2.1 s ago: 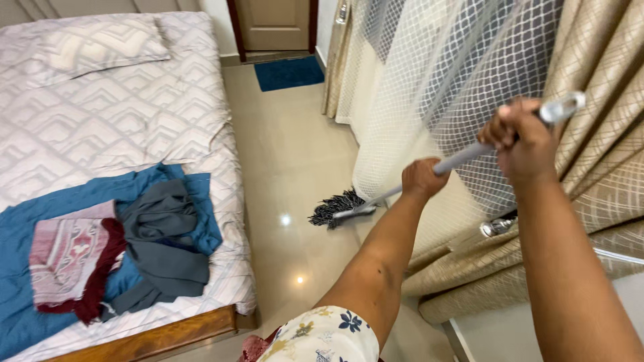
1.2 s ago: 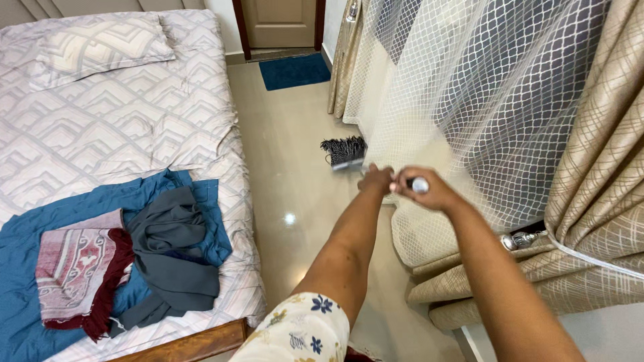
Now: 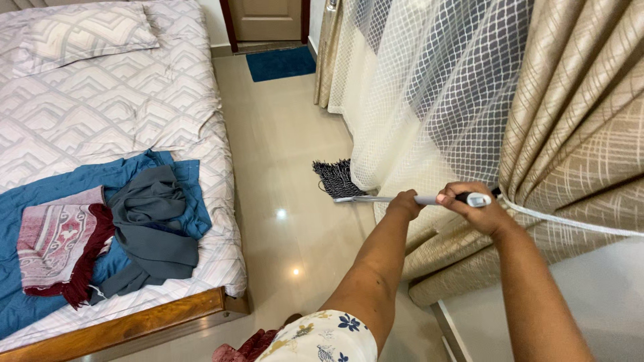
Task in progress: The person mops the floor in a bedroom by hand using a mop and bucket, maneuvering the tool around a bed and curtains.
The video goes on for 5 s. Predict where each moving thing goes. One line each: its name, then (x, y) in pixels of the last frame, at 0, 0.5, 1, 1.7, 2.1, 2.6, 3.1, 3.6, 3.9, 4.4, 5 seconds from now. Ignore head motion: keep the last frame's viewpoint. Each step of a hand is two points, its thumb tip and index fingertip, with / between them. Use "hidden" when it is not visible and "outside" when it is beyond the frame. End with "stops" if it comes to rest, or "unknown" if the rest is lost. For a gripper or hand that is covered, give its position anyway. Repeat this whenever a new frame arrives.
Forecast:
string mop with gray handle: (382, 199) (412, 225) (375, 223) (287, 225) (310, 238) (384, 240) (416, 264) (391, 266) (361, 264) (309, 274) (327, 288)
left hand: (426, 205)/(416, 200) (478, 245)/(469, 239) (434, 235)/(423, 228) (346, 223)/(343, 214) (356, 232)/(351, 230) (422, 243)/(418, 244) (465, 285)/(462, 278) (446, 283)/(439, 273) (412, 270)/(406, 263) (360, 270)/(353, 264) (386, 282)/(377, 274)
right hand: (438, 198)/(446, 208) (542, 232)/(544, 256) (513, 215)/(514, 235) (395, 185)/(405, 205) (383, 216)/(399, 234) (449, 275)/(466, 288) (557, 307)/(565, 325) (586, 290)/(587, 321) (543, 280)/(546, 308) (455, 266)/(460, 289) (472, 295)/(482, 324)

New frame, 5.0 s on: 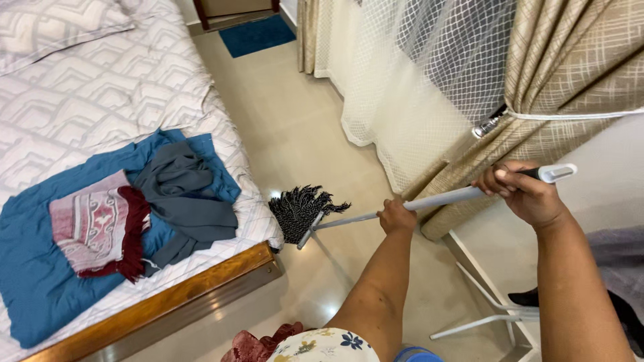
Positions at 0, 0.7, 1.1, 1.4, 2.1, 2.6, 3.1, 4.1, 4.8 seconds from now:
string mop with gray handle: (367, 217) (390, 195) (419, 209) (443, 231) (488, 301) (451, 285) (409, 224) (443, 297) (474, 349)
left hand: (411, 209)/(401, 205) (420, 196)/(416, 194) (449, 216)/(444, 214) (469, 241)/(467, 238) (525, 343)/(525, 335) (483, 334)/(482, 326) (430, 266)/(433, 259) (464, 330)/(459, 324) outside
right hand: (504, 172)/(515, 192) (432, 189)/(455, 198) (485, 210)/(501, 226) (538, 253)/(551, 270) outside outside (477, 294)/(475, 307) outside outside

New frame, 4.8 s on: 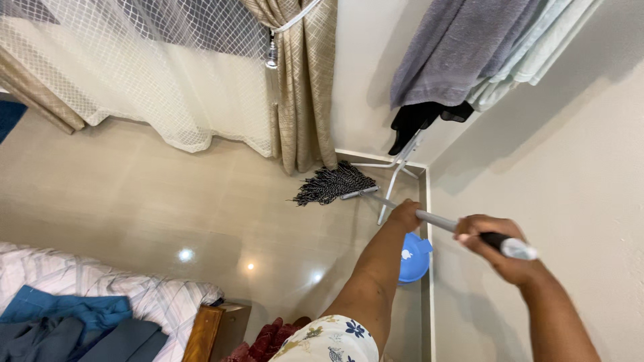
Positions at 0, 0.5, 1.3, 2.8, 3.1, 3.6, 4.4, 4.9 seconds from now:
string mop with gray handle: (388, 204) (364, 205) (269, 172) (389, 240) (376, 229) (375, 207) (326, 197) (329, 191)
left hand: (423, 217)/(420, 212) (408, 223)/(405, 218) (307, 182)/(302, 181) (413, 253)/(415, 247) (396, 246)/(398, 239) (384, 230)/(382, 220) (327, 196)/(318, 199) (325, 187)/(318, 190)
right hand: (461, 243)/(478, 248) (514, 237)/(517, 259) (333, 190)/(346, 196) (446, 317)/(467, 331) (400, 297)/(411, 306) (349, 255)/(365, 264) (240, 194)/(244, 194) (247, 185)/(254, 187)

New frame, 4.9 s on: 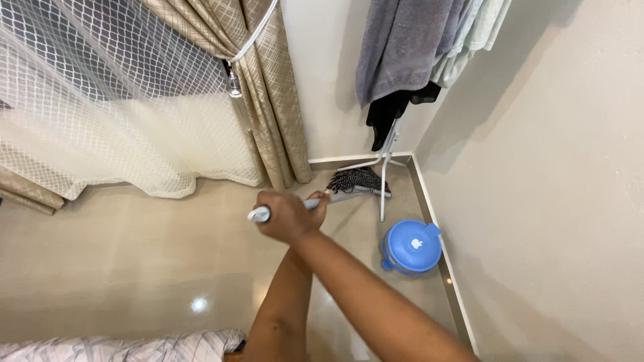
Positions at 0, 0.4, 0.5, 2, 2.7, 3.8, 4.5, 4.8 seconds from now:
string mop with gray handle: (334, 197) (327, 204) (338, 199) (242, 254) (356, 284) (280, 309) (193, 351) (249, 337)
left hand: (328, 195)/(322, 201) (319, 204)/(318, 209) (329, 199)/(328, 202) (258, 232)/(264, 236) (376, 236)/(375, 235) (339, 273)/(332, 266) (253, 292)/(244, 295) (296, 271)/(289, 280)
right hand: (255, 212)/(262, 212) (236, 217)/(241, 215) (252, 205)/(257, 204) (196, 287)/(230, 273) (392, 328)/(420, 314) (376, 294)/(389, 307) (242, 351)/(261, 354) (296, 357)/(318, 355)

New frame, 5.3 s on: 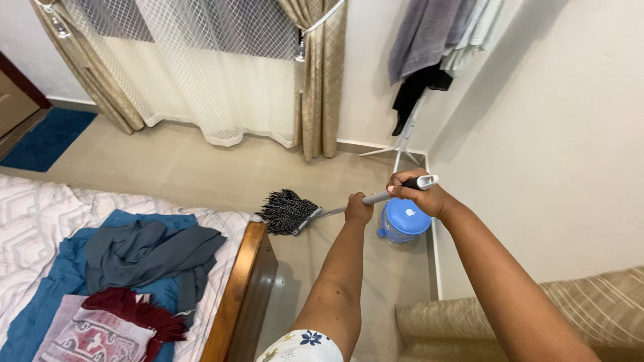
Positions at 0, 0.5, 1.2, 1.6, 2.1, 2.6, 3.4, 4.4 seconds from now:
string mop with gray handle: (340, 210) (378, 233) (364, 237) (383, 213) (365, 249) (358, 251) (305, 147) (349, 241)
left hand: (375, 195)/(366, 200) (419, 214)/(407, 213) (415, 204)/(410, 205) (416, 205)/(412, 207) (436, 253)/(432, 253) (437, 262)/(433, 260) (364, 159)/(364, 159) (404, 262)/(394, 254)
right hand: (390, 190)/(399, 199) (447, 197)/(457, 206) (431, 164)/(437, 186) (435, 158)/(448, 159) (446, 254)/(444, 243) (456, 260)/(443, 252) (381, 168)/(372, 164) (425, 269)/(406, 258)

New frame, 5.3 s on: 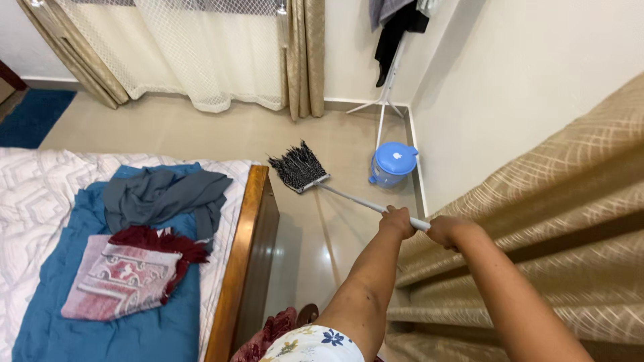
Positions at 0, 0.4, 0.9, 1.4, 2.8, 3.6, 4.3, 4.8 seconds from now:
string mop with gray handle: (374, 206) (393, 220) (359, 221) (338, 224) (374, 280) (371, 237) (365, 228) (382, 268)
left hand: (418, 230)/(406, 217) (439, 247)/(431, 236) (396, 247)/(397, 245) (372, 248)/(373, 246) (423, 297)/(431, 293) (402, 265)/(406, 259) (391, 266)/(390, 247) (421, 309)/(415, 287)
right hand: (430, 229)/(439, 241) (452, 249)/(459, 258) (413, 260)/(409, 257) (377, 260)/(377, 259) (447, 313)/(443, 311) (416, 281)/(407, 270) (399, 277)/(392, 268) (427, 328)/(416, 318)

